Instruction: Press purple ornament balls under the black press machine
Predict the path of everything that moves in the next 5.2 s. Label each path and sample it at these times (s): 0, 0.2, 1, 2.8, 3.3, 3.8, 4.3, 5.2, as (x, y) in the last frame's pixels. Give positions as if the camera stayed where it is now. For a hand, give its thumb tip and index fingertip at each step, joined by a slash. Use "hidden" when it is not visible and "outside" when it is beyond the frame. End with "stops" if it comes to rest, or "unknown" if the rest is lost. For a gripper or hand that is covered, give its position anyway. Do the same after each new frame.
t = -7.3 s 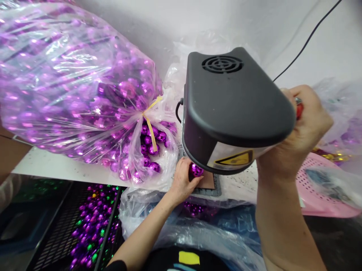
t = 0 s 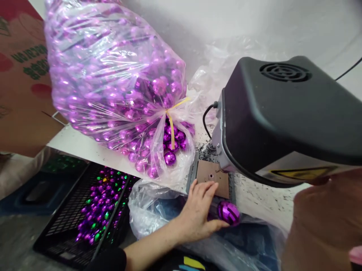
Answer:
red press lever handle: hidden hidden outside (317, 220) (303, 211) hidden hidden outside
purple ornament ball: (228, 213) (213, 227) hidden hidden hidden hidden hidden hidden
purple ornament ball: (170, 158) (170, 156) (205, 174) (217, 174) (216, 175) (216, 175) (227, 218) hidden
purple ornament ball: hidden hidden (177, 155) (177, 155) (177, 155) (177, 155) (177, 155) (202, 174)
left hand: (227, 225)/(219, 183) (173, 166)/(179, 156) (209, 174)/(207, 168) (225, 182)/(223, 174) (223, 183)/(220, 172) (224, 183)/(222, 172) (233, 234)/(234, 204) (204, 175)/(202, 163)

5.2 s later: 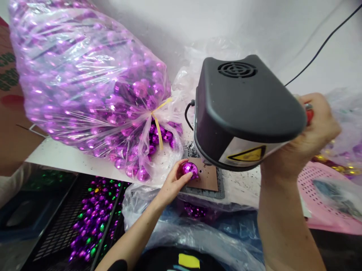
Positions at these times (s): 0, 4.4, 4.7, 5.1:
purple ornament ball: hidden (166, 151) (169, 160) (186, 171)
left hand: (192, 172)/(190, 160) (170, 154)/(166, 144) (161, 154)/(172, 154) (184, 169)/(186, 162)

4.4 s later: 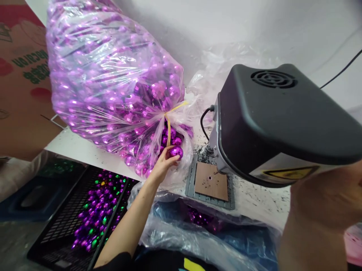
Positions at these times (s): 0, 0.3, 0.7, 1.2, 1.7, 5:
purple ornament ball: (176, 153) (179, 163) (196, 175) (207, 172) (210, 176) (221, 210)
left hand: (180, 156)/(176, 146) (172, 156)/(182, 156) (195, 173)/(196, 167) (212, 180)/(207, 165) (213, 181)/(211, 167) (225, 220)/(227, 197)

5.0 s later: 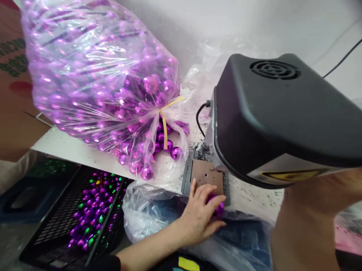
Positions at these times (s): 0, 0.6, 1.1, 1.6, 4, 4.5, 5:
purple ornament ball: (176, 153) (174, 150) (191, 172) (207, 175) (209, 174) (210, 195) hidden
left hand: (220, 216)/(222, 194) (179, 156)/(176, 143) (194, 174)/(192, 163) (211, 180)/(211, 168) (215, 182)/(213, 168) (210, 209)/(202, 184) (167, 150)/(174, 142)

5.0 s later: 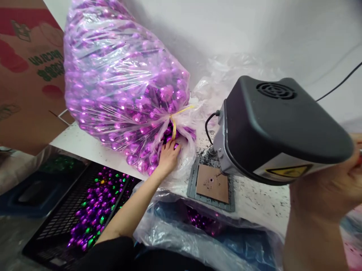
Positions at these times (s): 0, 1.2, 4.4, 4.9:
purple ornament ball: (175, 146) (209, 173) (216, 180) (217, 236)
left hand: (175, 154)/(182, 146) (211, 176)/(208, 168) (220, 188)/(218, 174) (192, 178)/(193, 167)
right hand: (350, 145)/(314, 147) (358, 126)/(309, 136) (341, 180)/(314, 166) unknown

